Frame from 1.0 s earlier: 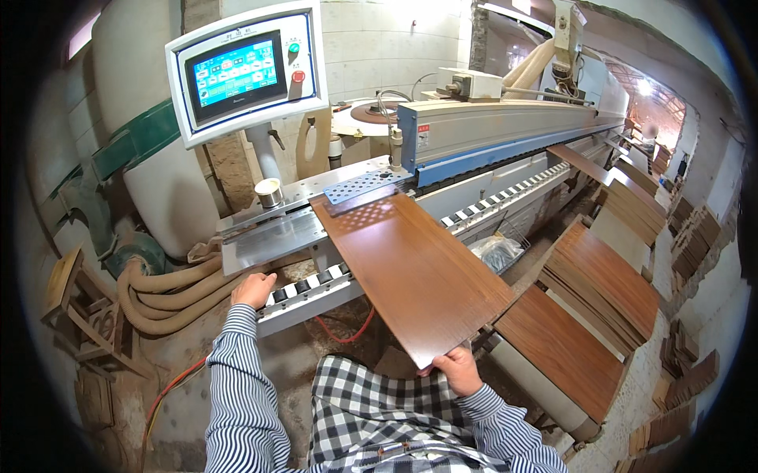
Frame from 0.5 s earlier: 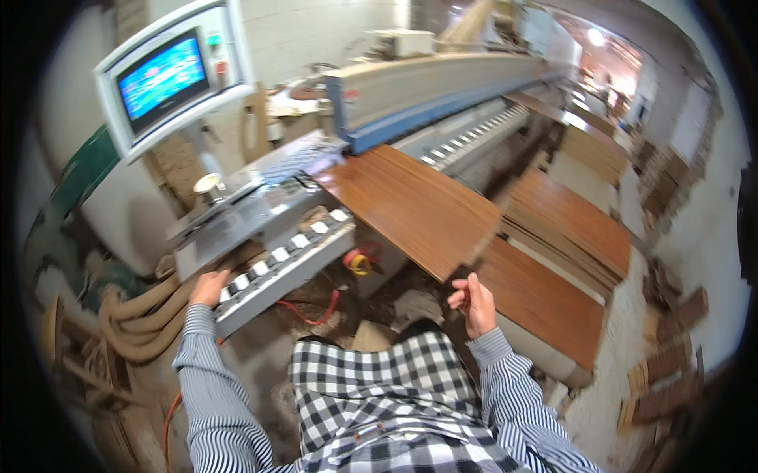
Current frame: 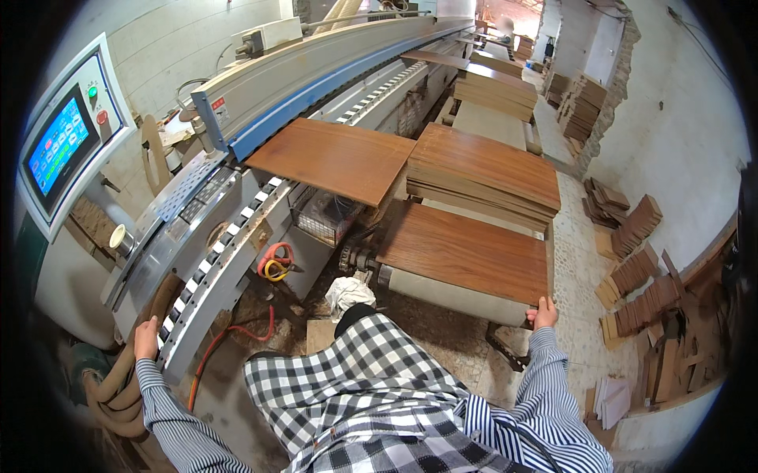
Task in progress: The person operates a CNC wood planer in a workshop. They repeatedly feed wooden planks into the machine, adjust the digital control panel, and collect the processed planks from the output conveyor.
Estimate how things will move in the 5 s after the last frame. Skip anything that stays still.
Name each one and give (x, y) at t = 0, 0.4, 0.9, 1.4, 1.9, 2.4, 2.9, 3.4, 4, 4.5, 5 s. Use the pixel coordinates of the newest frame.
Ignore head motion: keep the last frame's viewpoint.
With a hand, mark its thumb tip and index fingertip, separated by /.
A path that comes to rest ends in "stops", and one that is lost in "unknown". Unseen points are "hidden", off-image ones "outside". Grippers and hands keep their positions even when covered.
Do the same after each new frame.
brown wood-grain panel: (465, 251) (460, 264) (459, 272) (342, 251) (145, 322) (151, 332) (171, 307) (258, 219) (368, 40) stops
left hand: (153, 317)/(156, 330) (153, 319)/(155, 331) (155, 319)/(158, 332) (159, 318)/(161, 327) (157, 320)/(159, 328) (156, 318)/(157, 324) (156, 318)/(157, 326) (157, 318)/(158, 327) (148, 326)/(155, 342) stops
right hand: (541, 299)/(547, 297) (519, 337)/(516, 331) (516, 341)/(510, 324) (462, 328)/(449, 294) (296, 366)/(278, 348) (293, 368)/(282, 359) (302, 342)/(295, 337) (350, 268)/(348, 285) (387, 304)/(390, 312) (372, 310)/(369, 316) (374, 310)/(375, 307)

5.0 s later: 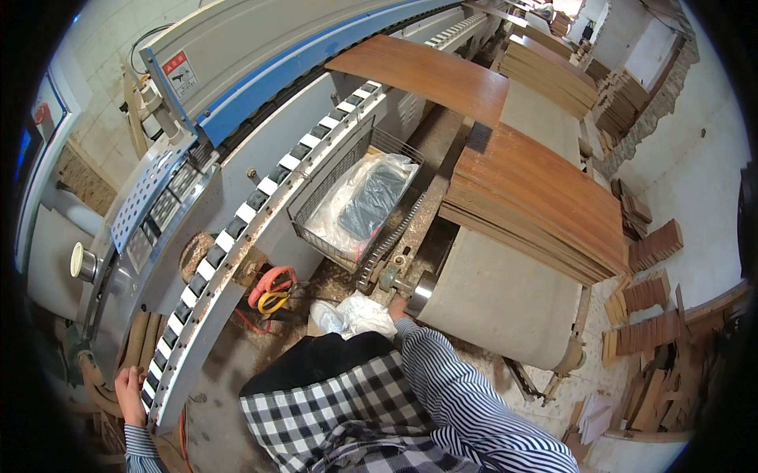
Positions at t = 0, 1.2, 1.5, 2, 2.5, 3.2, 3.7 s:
brown wood-grain panel: (545, 189) (545, 189) (545, 189) (536, 241) (515, 253) (409, 287) (179, 362)
left hand: (132, 365)/(142, 377) (135, 360)/(141, 371) (134, 356)/(141, 365) (133, 359)/(138, 362) (128, 383)/(113, 372) (152, 414)/(131, 398) (205, 467)/(167, 455)
right hand: (383, 300)/(385, 295) (419, 294)/(416, 278) (430, 259)/(435, 228) (536, 303)/(522, 308) (566, 324)/(555, 321) (487, 363)/(482, 361) (235, 380)/(228, 375)

